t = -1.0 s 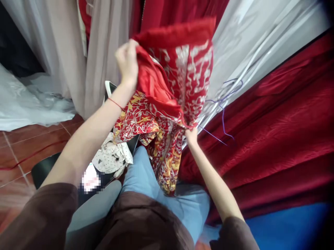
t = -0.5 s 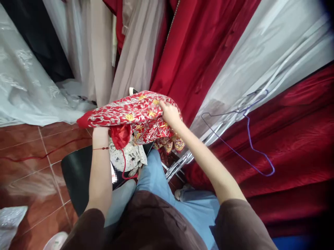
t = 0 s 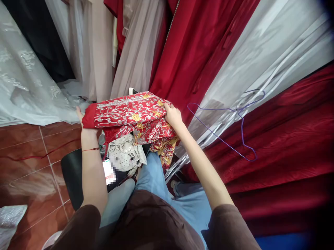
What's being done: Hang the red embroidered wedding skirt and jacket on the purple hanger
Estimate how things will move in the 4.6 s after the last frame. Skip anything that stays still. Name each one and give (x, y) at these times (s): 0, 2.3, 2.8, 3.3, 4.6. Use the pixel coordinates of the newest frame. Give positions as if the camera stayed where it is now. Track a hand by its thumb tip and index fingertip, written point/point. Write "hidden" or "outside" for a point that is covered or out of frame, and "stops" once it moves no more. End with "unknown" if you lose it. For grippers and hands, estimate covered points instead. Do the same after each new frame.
red embroidered skirt: (133, 115) (181, 66) (194, 118) (207, 169) (202, 165)
red and gold embroidered jacket: (149, 131) (149, 131) (154, 115) (157, 118) (157, 118)
left hand: (84, 105)/(100, 103) (160, 132)/(160, 115) (151, 125)/(154, 113) (191, 157)/(192, 148) (205, 136)/(203, 134)
right hand: (168, 112)/(164, 104) (210, 57)/(201, 60) unknown

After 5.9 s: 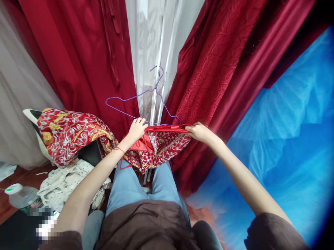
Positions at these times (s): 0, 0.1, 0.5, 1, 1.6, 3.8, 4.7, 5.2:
red embroidered skirt: (157, 147) (155, 148) (154, 149) (156, 144) (155, 141) (151, 129) (161, 139) (159, 141)
purple wire hanger: (150, 104) (150, 104) (150, 104) (151, 102) (148, 101) (156, 96) (161, 95) (160, 96)
left hand: (142, 129)/(146, 127) (142, 130)/(146, 129) (142, 131)/(146, 131) (147, 129)/(147, 129) (145, 131)/(148, 128) (124, 85)/(125, 88) (141, 95)/(139, 100) (137, 115)/(136, 104)
right hand: (185, 133)/(186, 134) (183, 134)/(185, 135) (181, 134)/(181, 136) (181, 121)/(183, 124) (162, 114)/(165, 117) (176, 115)/(177, 114) (184, 113)/(185, 112) (182, 113)/(182, 114)

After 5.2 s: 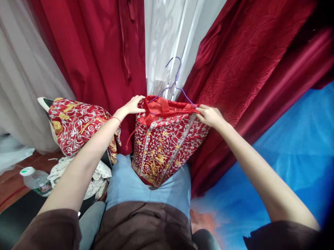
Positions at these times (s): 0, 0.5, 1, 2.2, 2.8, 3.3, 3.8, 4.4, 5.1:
red embroidered skirt: (167, 140) (165, 141) (164, 142) (162, 143) (163, 144) (164, 143) (164, 144) (161, 138) (161, 142)
left hand: (146, 111)/(147, 99) (143, 97)/(142, 108) (142, 100)/(142, 107) (143, 103)/(141, 108) (143, 103)/(141, 108) (143, 103)/(141, 109) (143, 103)/(141, 109) (132, 91)/(133, 97) (130, 106)/(130, 108)
right hand: (196, 113)/(195, 114) (161, 122)/(163, 116) (155, 116)/(154, 111) (154, 120)/(151, 121) (160, 112)/(159, 111) (152, 82)/(151, 78) (175, 118)/(178, 114) (155, 95)/(152, 98) (160, 121)/(160, 124)

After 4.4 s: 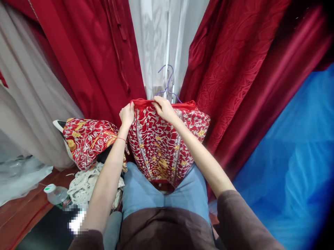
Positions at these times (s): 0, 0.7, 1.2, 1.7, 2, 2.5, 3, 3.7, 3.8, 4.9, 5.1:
red embroidered skirt: (166, 142) (167, 146) (168, 138) (170, 138) (169, 138) (168, 137) (167, 138) (163, 140) (163, 141) (167, 131) (168, 131)
left hand: (132, 102)/(134, 107) (132, 117)/(132, 118) (142, 147)/(141, 148) (148, 152)/(140, 148) (150, 153)/(136, 150) (149, 152)/(151, 152) (150, 152)/(152, 152) (149, 149)/(150, 152) (149, 149)/(150, 153) (149, 148)/(150, 151) (146, 147)/(148, 149)
right hand: (154, 102)/(152, 106) (163, 126)/(163, 129) (149, 146)/(151, 148) (150, 146)/(150, 151) (149, 149)/(149, 153) (148, 149)/(148, 152) (147, 138)/(144, 140) (145, 116)/(145, 119) (146, 116)/(147, 119) (147, 122)/(148, 122) (150, 141)/(150, 141)

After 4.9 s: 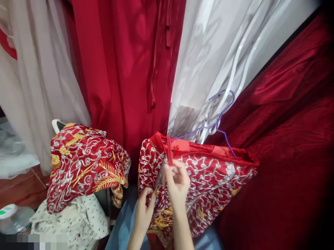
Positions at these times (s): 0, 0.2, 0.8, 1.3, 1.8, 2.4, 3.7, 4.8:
red embroidered skirt: (190, 184) (190, 181) (195, 182) (195, 181) (197, 173) (195, 174) (196, 176) (196, 179)
left hand: (154, 193)/(155, 197) (151, 192)/(152, 192) (162, 187)/(165, 189) (160, 189)/(164, 188) (164, 195)/(168, 196) (149, 184)/(155, 182) (157, 200)/(155, 211) (150, 153)/(148, 150)
right hand: (166, 166)/(166, 164) (161, 192)/(160, 191) (169, 202)/(160, 201) (163, 199)/(161, 200) (164, 208)/(159, 208) (161, 206)/(157, 207) (160, 187)/(156, 193) (214, 185)/(214, 185)

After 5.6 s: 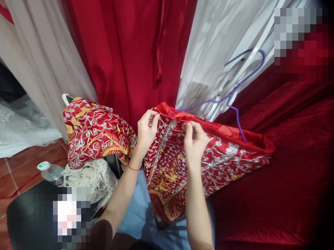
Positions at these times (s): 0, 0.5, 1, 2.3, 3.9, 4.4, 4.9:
red embroidered skirt: (196, 160) (195, 161) (193, 163) (200, 167) (206, 168) (200, 177) (200, 177)
red and gold embroidered jacket: (97, 133) (97, 133) (97, 133) (97, 133) (97, 133) (106, 122) (141, 133)
left hand: (159, 115)/(159, 117) (156, 117)/(159, 114) (175, 142)/(172, 140) (154, 107)/(154, 108) (176, 137)/(172, 122) (154, 152)/(160, 151) (133, 96)/(113, 83)
right hand: (188, 124)/(183, 124) (172, 141)/(169, 141) (173, 135)/(168, 134) (195, 130)/(191, 128) (108, 153)/(104, 137) (136, 94)/(135, 94) (174, 84)/(175, 94)

